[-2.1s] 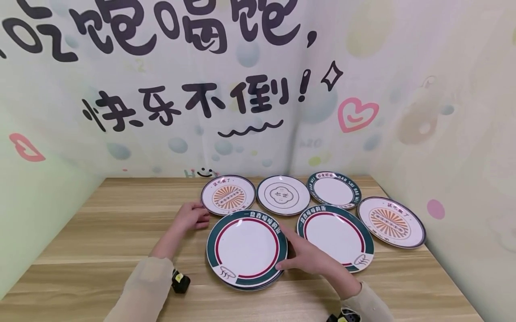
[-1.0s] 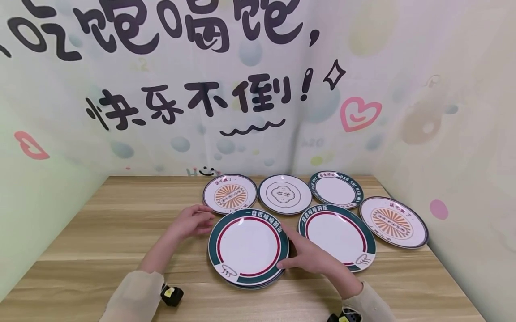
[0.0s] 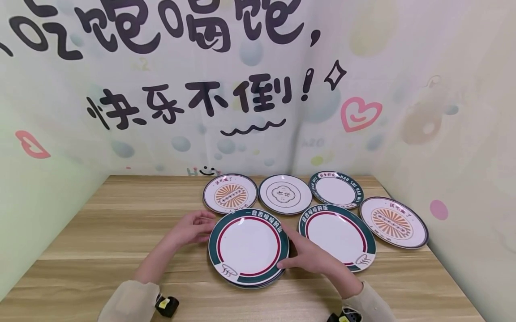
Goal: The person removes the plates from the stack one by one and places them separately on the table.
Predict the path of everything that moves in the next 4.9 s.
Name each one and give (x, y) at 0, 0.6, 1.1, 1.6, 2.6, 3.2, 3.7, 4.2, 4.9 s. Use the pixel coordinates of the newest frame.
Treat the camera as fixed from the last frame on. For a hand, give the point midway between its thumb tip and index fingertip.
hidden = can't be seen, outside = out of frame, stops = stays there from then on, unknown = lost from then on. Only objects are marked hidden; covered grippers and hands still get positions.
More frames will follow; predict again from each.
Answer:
green-rimmed plate with red ring: (248, 247) (248, 247) (248, 247) (248, 247) (245, 246) (244, 246) (240, 244) (235, 240) (224, 228)
left hand: (215, 222) (216, 226) (216, 230) (216, 232) (213, 231) (210, 229) (208, 228) (202, 225) (191, 219)

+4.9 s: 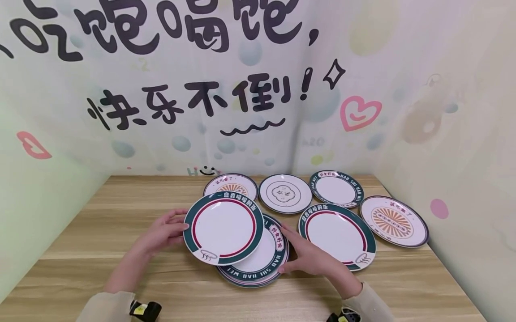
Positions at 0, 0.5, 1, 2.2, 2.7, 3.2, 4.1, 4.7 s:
green-rimmed plate with red ring: (223, 227) (209, 214) (195, 203) (172, 191) (168, 192) (168, 194) stops
left hand: (191, 218) (176, 212) (164, 206) (147, 204) (143, 205) (143, 206) (146, 210) (144, 213)

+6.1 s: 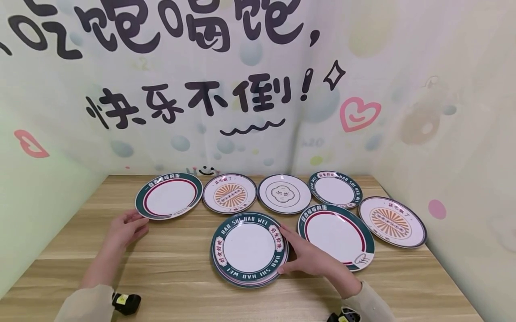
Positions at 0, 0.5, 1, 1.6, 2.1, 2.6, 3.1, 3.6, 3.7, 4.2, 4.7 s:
left hand: (143, 214) (150, 218) (161, 222) (179, 225) (196, 227) (207, 232) (215, 236) (217, 240) stops

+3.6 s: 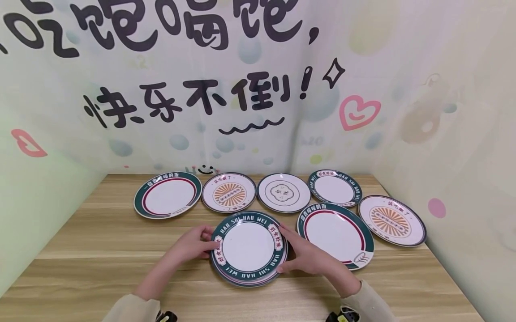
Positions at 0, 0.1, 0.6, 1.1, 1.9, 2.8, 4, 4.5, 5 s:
green-rimmed HAO SHI HAO WEI plate: (248, 246) (247, 246) (247, 247) (246, 246) (243, 246) (207, 239) (160, 253) hidden hidden
left hand: (217, 239) (216, 240) (215, 241) (214, 240) (213, 238) (178, 231) (130, 243) unknown

